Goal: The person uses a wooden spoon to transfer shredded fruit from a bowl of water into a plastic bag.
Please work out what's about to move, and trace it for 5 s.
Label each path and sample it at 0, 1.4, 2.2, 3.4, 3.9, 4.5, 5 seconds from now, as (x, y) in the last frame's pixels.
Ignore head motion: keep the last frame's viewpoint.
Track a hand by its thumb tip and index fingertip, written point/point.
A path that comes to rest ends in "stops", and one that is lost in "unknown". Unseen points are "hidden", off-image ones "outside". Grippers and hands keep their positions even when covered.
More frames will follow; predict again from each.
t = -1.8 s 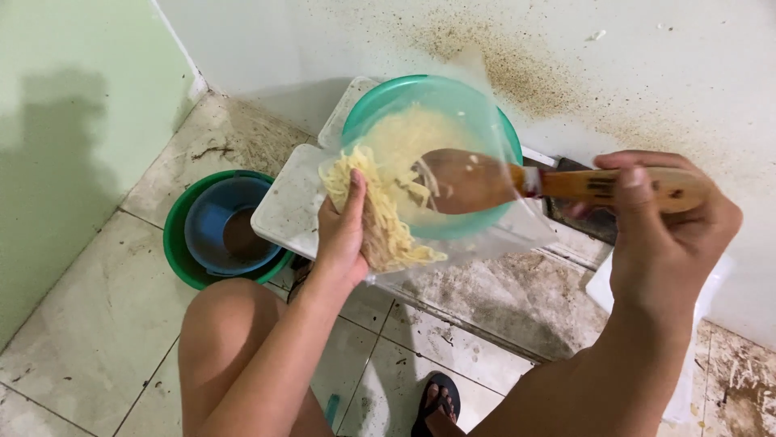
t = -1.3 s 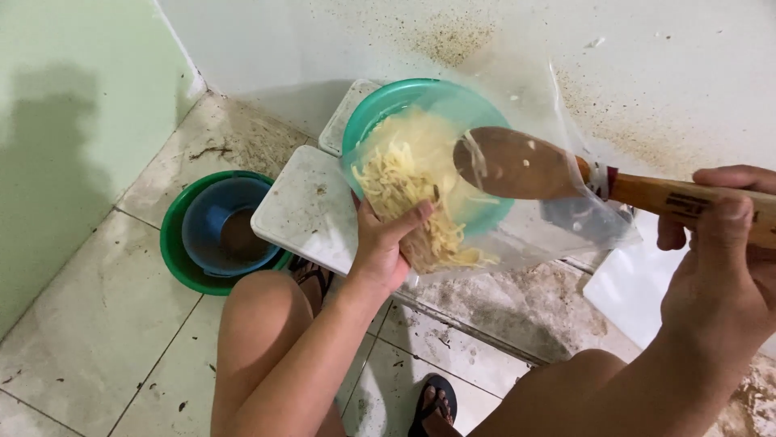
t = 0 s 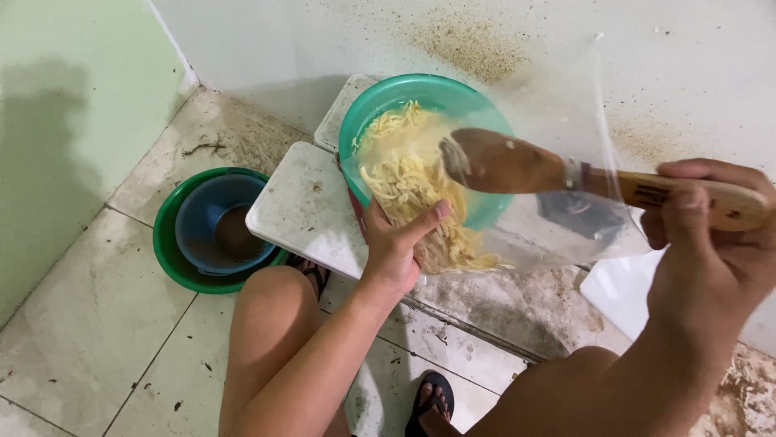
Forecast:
wooden spoon: (597, 181) (592, 179) (617, 187) (595, 189) (585, 184) (655, 142) (497, 160)
clear plastic bag of shredded fruit: (491, 172) (487, 172) (495, 178) (486, 173) (480, 172) (399, 131) (325, 113)
left hand: (442, 212)/(420, 178) (433, 208)/(410, 174) (427, 205)/(415, 175) (431, 211)/(416, 179) (419, 206)/(403, 173) (351, 175)/(325, 142) (288, 166)/(302, 143)
right hand: (690, 187)/(686, 178) (685, 186)/(681, 174) (727, 184)/(710, 178) (693, 181)/(679, 178) (688, 181)/(670, 177) (741, 154)/(720, 154) (521, 168)/(517, 159)

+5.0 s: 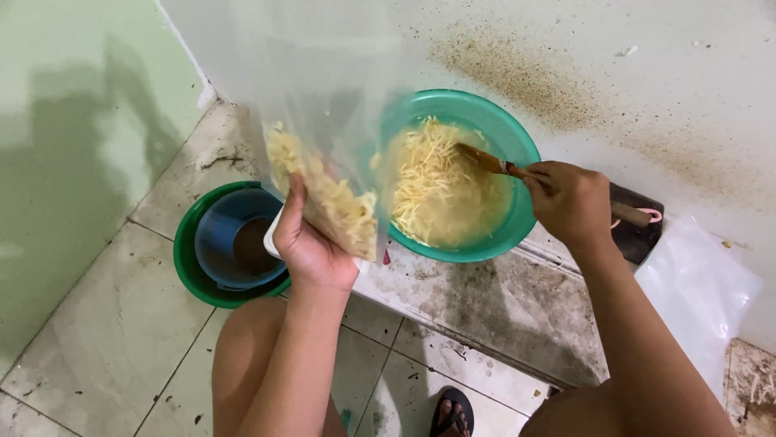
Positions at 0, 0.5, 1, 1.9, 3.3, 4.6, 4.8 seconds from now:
wooden spoon: (507, 168) (476, 185) (490, 206) (493, 213) (464, 218) (488, 187) (517, 172)
clear plastic bag of shredded fruit: (330, 127) (348, 129) (351, 132) (356, 136) (352, 134) (329, 135) (330, 137)
right hand: (533, 175)/(528, 166) (517, 194)/(502, 195) (516, 209)/(514, 206) (518, 214)/(515, 210) (482, 221)/(482, 217) (505, 189)/(506, 188) (537, 169)/(536, 174)

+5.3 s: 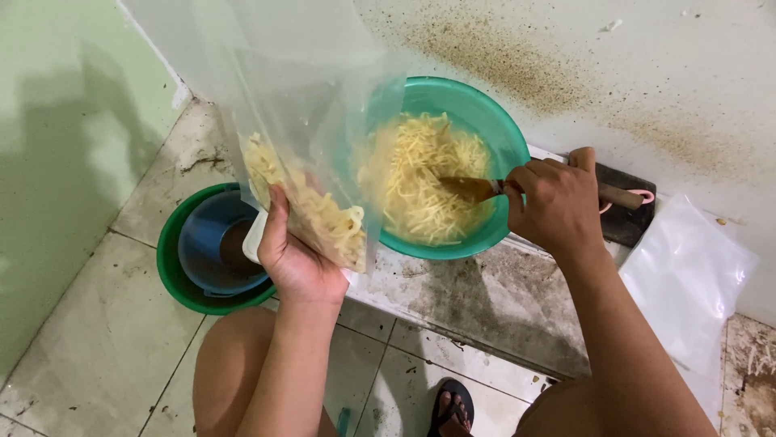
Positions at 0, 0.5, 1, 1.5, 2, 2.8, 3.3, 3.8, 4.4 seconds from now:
wooden spoon: (492, 188) (473, 209) (481, 204) (513, 180) (466, 206) (461, 208) (454, 210) (491, 203) (474, 209)
clear plastic bag of shredded fruit: (309, 143) (359, 138) (333, 132) (331, 134) (339, 134) stops
left hand: (273, 196)/(287, 172) (303, 203)/(296, 176) (288, 194)/(279, 174) (287, 199)/(306, 165) (291, 197)/(293, 169) (290, 195)/(297, 169) (281, 193)/(290, 167) (284, 194)/(292, 168) (289, 195)/(295, 169)
right hand: (518, 178)/(516, 188) (493, 203)/(492, 202) (504, 200)/(501, 201) (542, 168)/(534, 178) (489, 197)/(490, 202) (478, 207)/(478, 204) (479, 209)/(475, 215) (512, 197)/(510, 198) (491, 201)/(494, 201)

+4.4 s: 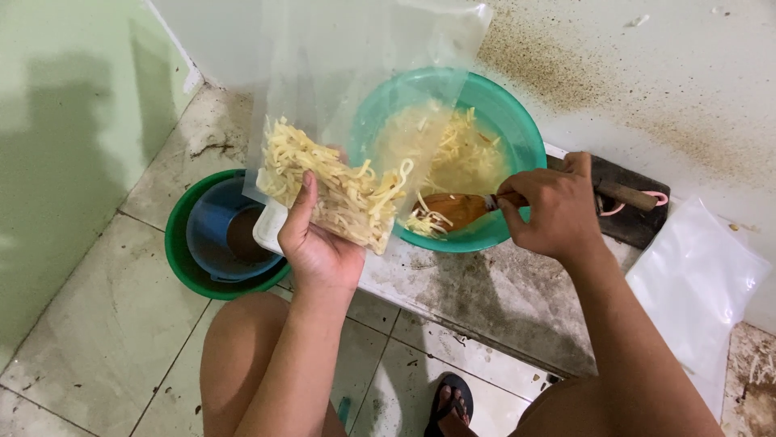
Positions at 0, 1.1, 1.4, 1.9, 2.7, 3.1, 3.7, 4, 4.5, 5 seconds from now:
wooden spoon: (487, 204) (489, 193) (509, 189) (484, 207) (557, 153) (686, 111) (641, 147) (588, 180) (631, 151) (622, 151)
clear plastic bag of shredded fruit: (356, 124) (352, 126) (352, 126) (355, 121) (385, 123) (431, 151) (449, 163) (472, 161) (481, 153) (467, 153)
left hand: (306, 181)/(311, 156) (303, 181)/(308, 156) (303, 180)/(309, 156) (304, 179)/(308, 153) (325, 169)/(321, 149) (358, 180)/(366, 160) (382, 193)/(372, 153) (428, 214)/(410, 170) (423, 209)/(398, 164) (409, 200)/(392, 165)
right hand: (505, 197)/(508, 197) (508, 196)/(505, 196) (529, 188)/(527, 188) (501, 194)/(506, 198) (586, 163)/(582, 163) (730, 133)/(714, 136) (689, 155)/(682, 143) (639, 196)/(637, 151) (689, 153)/outside outside/(757, 92)

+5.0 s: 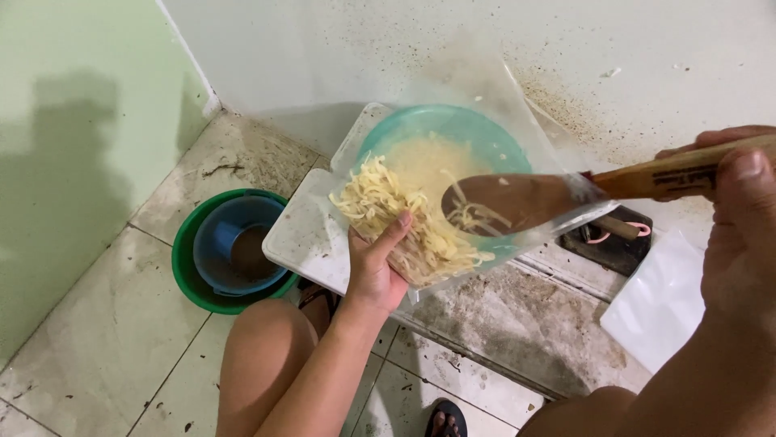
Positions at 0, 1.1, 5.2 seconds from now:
wooden spoon: (600, 187) (590, 165) (626, 189)
clear plastic bag of shredded fruit: (461, 182) (501, 189) (489, 187)
left hand: (406, 222)/(391, 189) (435, 231)/(425, 201) (438, 244)/(418, 196)
right hand: (754, 156)/(715, 142) (699, 149)/(692, 133) outside/(757, 167)

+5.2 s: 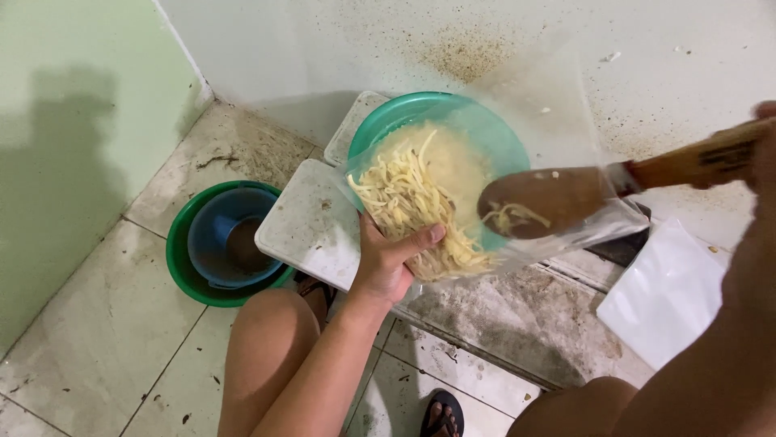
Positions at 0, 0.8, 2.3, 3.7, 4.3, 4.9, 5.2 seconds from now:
wooden spoon: (624, 180) (603, 152) (672, 108) (504, 183) (476, 213) (462, 224) (473, 211)
clear plastic bag of shredded fruit: (487, 176) (489, 179) (424, 150) (387, 131) (345, 132) (323, 131) (325, 135)
left hand: (436, 233)/(415, 186) (431, 222)/(413, 184) (394, 198)/(368, 175) (329, 184)/(315, 163) (276, 175)/(288, 148) (264, 173)/(277, 148) (268, 172)/(281, 149)
right hand: (775, 169)/(755, 156) (746, 109)/(714, 106) outside/(761, 167) (532, 192)/(527, 184) (497, 216)/(497, 214) (485, 230)/(485, 224) (495, 220)/(495, 213)

